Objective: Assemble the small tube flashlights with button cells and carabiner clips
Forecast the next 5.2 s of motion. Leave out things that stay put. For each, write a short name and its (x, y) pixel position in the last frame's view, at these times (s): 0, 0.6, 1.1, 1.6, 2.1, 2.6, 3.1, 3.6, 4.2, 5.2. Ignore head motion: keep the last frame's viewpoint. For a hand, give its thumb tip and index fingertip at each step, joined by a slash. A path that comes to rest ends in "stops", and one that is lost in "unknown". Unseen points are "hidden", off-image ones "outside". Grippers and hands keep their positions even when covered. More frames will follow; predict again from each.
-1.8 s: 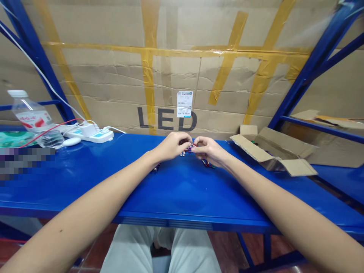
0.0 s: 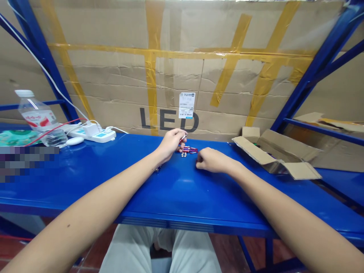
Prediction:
red tube flashlight: (183, 139) (188, 145) (189, 145) (190, 148) (190, 144) (191, 146) (193, 145) (188, 150) (202, 139) (196, 142)
red carabiner clip: (199, 159) (196, 148) (194, 145) (196, 141) (196, 142) hidden hidden hidden hidden hidden
left hand: (186, 134)/(187, 134) (191, 145)/(187, 151) (190, 144)/(188, 149) (191, 148)/(193, 141) (188, 142)/(190, 140) (192, 142)/(191, 146) (171, 125)/(184, 131) (168, 120)/(187, 130) (154, 115)/(173, 125) (166, 121)/(184, 132)
right hand: (199, 164)/(203, 166) (192, 151)/(193, 150) (192, 148)/(187, 144) (196, 144)/(193, 142) (197, 144)/(193, 142) (194, 146)/(191, 150) (197, 144)/(194, 148) (190, 150)/(186, 153) (205, 138)/(202, 142) (200, 142)/(196, 145)

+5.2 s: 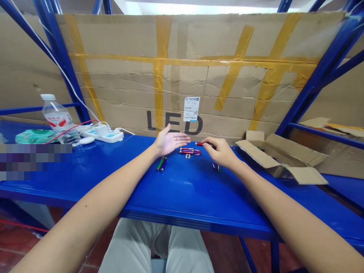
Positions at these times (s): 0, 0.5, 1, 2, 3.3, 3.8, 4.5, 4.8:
red tube flashlight: (200, 144) (199, 144) (199, 143) (197, 145) (189, 142) (187, 147) stops
left hand: (172, 123)/(188, 134) (172, 123)/(188, 135) (171, 123)/(188, 134) (175, 122)/(191, 136) (184, 142)/(185, 143) (182, 147)/(182, 149) (167, 155)/(168, 156) (164, 155)/(168, 158)
right hand: (204, 144)/(200, 147) (203, 143)/(200, 148) (202, 143)/(200, 146) (199, 144)/(197, 147) (196, 143)/(195, 145) (194, 146)/(193, 149) (170, 165)/(164, 166) (168, 167)/(164, 164)

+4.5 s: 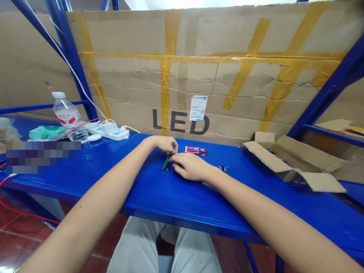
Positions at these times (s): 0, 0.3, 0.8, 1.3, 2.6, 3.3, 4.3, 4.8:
purple tube flashlight: (169, 165) (171, 163) (185, 162) (204, 149) (203, 155) (203, 155) stops
silver button cell: hidden hidden hidden (192, 157) (192, 156) (201, 152) hidden hidden
left hand: (172, 154)/(174, 156) (169, 155)/(174, 158) (173, 157)/(176, 157) (190, 153)/(193, 155) (186, 160)/(189, 163) (200, 153)/(201, 154) (189, 163)/(192, 165) (198, 156)/(202, 157)
right hand: (176, 165)/(170, 166) (174, 167)/(169, 163) (190, 169)/(187, 166) (207, 153)/(206, 153) (203, 161)/(203, 159) (202, 161)/(199, 157) (205, 163)/(201, 161) (205, 162)/(200, 159)

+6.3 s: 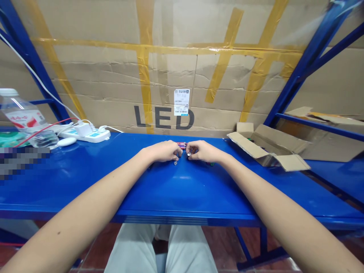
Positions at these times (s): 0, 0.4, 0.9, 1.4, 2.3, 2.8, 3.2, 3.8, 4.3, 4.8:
purple tube flashlight: (189, 152) (188, 151) (189, 151) (188, 150) (188, 149) (187, 149) (186, 144) (189, 144) (191, 144) (188, 146)
silver flashlight end cap: (175, 163) (175, 163) (175, 163) (175, 163) (175, 163) (182, 142) (183, 143) (185, 144) (185, 142) hidden
silver button cell: (180, 153) (184, 148) (188, 151) hidden hidden hidden hidden hidden hidden hidden
silver button cell: hidden hidden hidden (177, 153) (185, 146) hidden hidden hidden hidden hidden
left hand: (176, 159)/(178, 161) (179, 154)/(180, 154) (187, 152)/(190, 153) (171, 159)/(175, 161) (181, 148)/(184, 149) (180, 143)/(180, 145) (182, 145)/(181, 148) (185, 144)/(184, 147) (184, 143)/(185, 145) (185, 144)/(185, 149)
right hand: (191, 158)/(188, 154) (190, 157)/(189, 154) (190, 157)/(186, 153) (188, 157)/(189, 153) (187, 155)/(187, 152) (187, 154)/(188, 153) (189, 145)/(182, 146) (188, 144)/(188, 148) (187, 145)/(191, 144) (187, 143)/(191, 149)

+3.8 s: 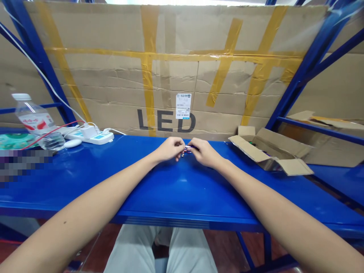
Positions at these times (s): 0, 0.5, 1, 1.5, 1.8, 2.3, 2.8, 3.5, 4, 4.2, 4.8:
left hand: (186, 147)/(185, 150) (185, 145)/(186, 148) (186, 147)/(186, 152) (186, 149)/(185, 153) (185, 146)/(185, 149) (188, 146)/(186, 150) (190, 148)/(191, 152) (187, 147)/(188, 151) (185, 146)/(187, 149) (185, 145)/(188, 147) (188, 160)/(192, 143)

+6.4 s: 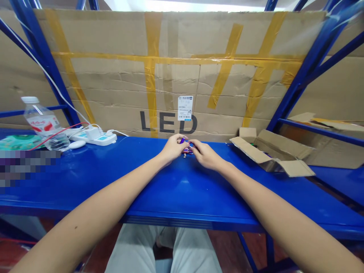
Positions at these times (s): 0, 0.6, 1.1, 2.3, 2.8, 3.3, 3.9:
purple tube flashlight: (183, 141) (187, 140) (188, 150) (191, 143) (189, 147) (189, 144) (187, 147)
left hand: (189, 144)/(189, 140) (190, 140)/(191, 140) (192, 146)/(194, 143) (187, 140)/(187, 141) (194, 142)/(191, 146) (167, 121)/(183, 129) (168, 120)/(188, 130)
right hand: (191, 147)/(185, 145) (194, 146)/(189, 141) (193, 143)/(190, 142) (196, 146)/(193, 142) (191, 147)/(189, 150) (190, 147)/(187, 147) (188, 149)/(183, 148)

